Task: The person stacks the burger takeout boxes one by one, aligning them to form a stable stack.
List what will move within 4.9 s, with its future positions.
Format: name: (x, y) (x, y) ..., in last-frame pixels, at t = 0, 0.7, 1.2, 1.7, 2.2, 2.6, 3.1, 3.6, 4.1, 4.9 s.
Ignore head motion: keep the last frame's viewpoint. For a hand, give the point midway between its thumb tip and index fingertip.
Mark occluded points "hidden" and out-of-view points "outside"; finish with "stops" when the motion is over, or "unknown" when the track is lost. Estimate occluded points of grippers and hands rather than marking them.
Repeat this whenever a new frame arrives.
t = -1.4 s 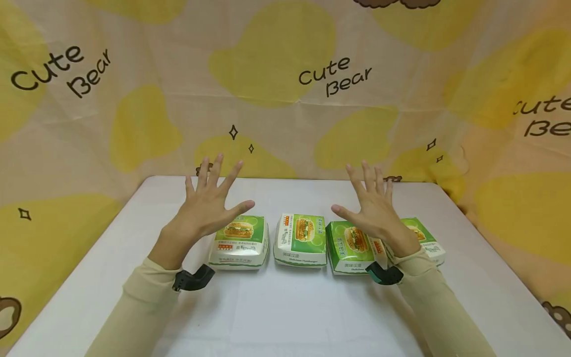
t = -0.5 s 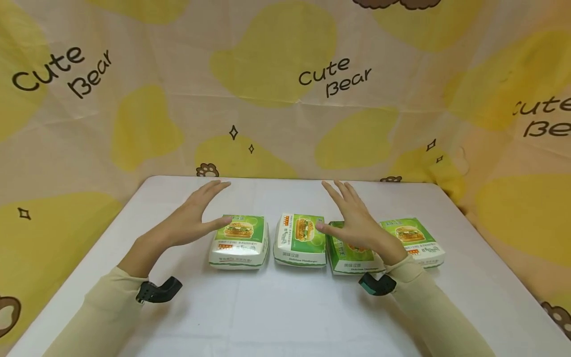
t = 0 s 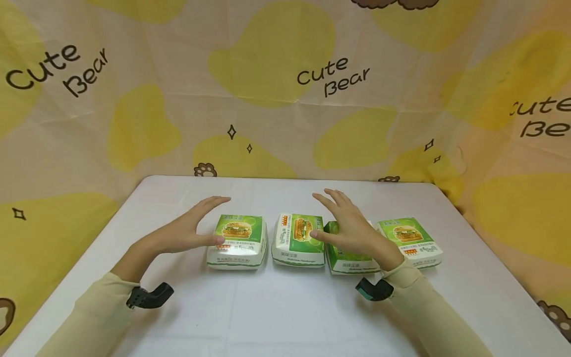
green and white burger box: (237, 242) (236, 242) (228, 248) stops
green and white burger box: (299, 240) (299, 240) (299, 240) (299, 240) (299, 240) (299, 240) (299, 240) (300, 239) (294, 232) (289, 232)
left hand: (224, 219) (219, 236) (208, 242) (204, 240) stops

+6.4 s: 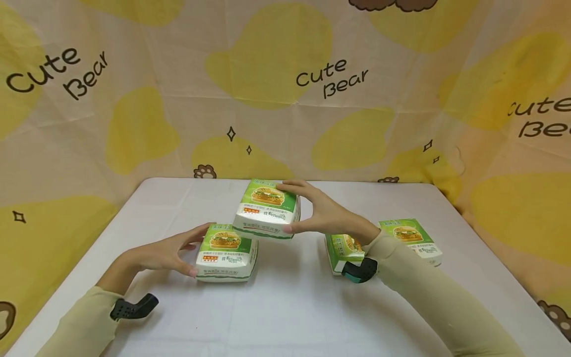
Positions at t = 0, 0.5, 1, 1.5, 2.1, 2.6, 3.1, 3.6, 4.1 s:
green and white burger box: (227, 252) (226, 259) (226, 263) stops
green and white burger box: (268, 209) (238, 224) (226, 230) stops
left hand: (203, 247) (203, 247) (203, 250) (203, 252) (203, 253) (202, 251) (192, 239) (180, 207) (184, 200)
right hand: (276, 209) (246, 223) (235, 229) (233, 228) (232, 229) (233, 226) (239, 223) (252, 210) (273, 214)

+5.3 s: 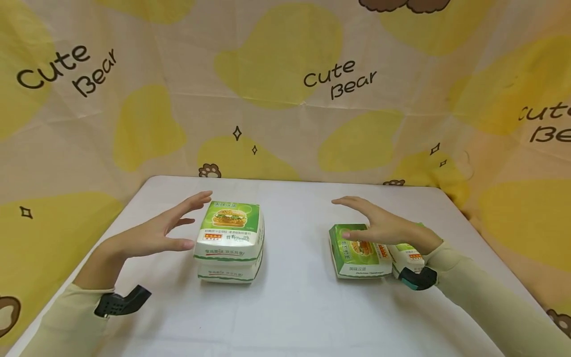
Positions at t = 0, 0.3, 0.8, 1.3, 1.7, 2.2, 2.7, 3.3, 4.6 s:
green and white burger box: (360, 251) (360, 251) (360, 250) (349, 246) (347, 244) (344, 241) (341, 241) (335, 223) (302, 195)
right hand: (334, 217) (346, 226) (359, 244) (358, 243) (353, 240) (348, 237) (347, 239) (343, 220) (314, 191)

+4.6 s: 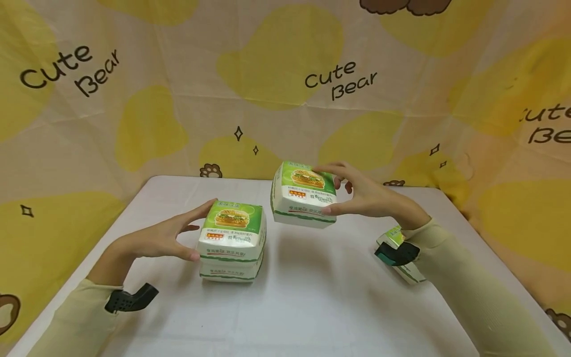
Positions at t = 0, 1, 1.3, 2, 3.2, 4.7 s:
green and white burger box: (231, 233) (232, 233) (232, 235) (232, 243) (232, 247) (231, 248)
green and white burger box: (304, 194) (274, 191) (259, 192) (233, 200) (235, 205) (232, 207)
right hand: (315, 190) (283, 187) (268, 187) (242, 195) stops

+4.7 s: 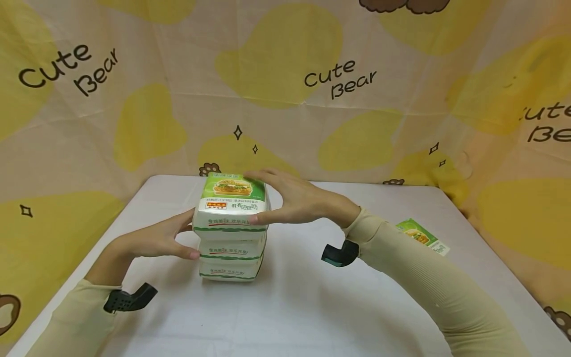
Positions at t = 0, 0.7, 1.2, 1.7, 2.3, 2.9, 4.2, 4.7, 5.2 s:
left hand: (205, 232) (204, 229) (198, 222) (186, 212) (180, 191) (188, 190) (205, 200) stops
right hand: (242, 196) (243, 194) (256, 188) (287, 182) (330, 199) (372, 213) (415, 237) (420, 243) (416, 243)

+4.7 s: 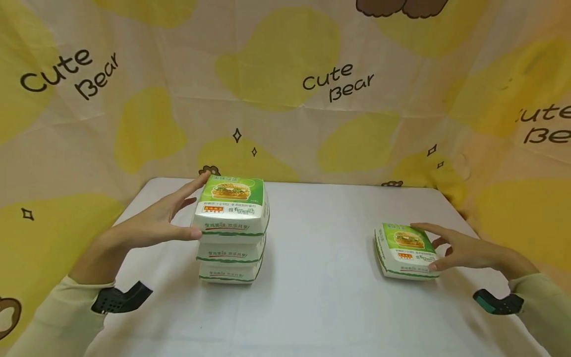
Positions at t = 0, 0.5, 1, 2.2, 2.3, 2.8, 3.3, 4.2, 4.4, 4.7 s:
green and white burger box: (406, 251) (404, 251) (396, 232) (376, 193) (372, 191) (352, 181) (333, 170) (297, 163) (285, 164) (268, 166)
right hand: (419, 244) (414, 244) (409, 227) (389, 187) (386, 185) (365, 175) (346, 163) (309, 154) (299, 155) (280, 157)

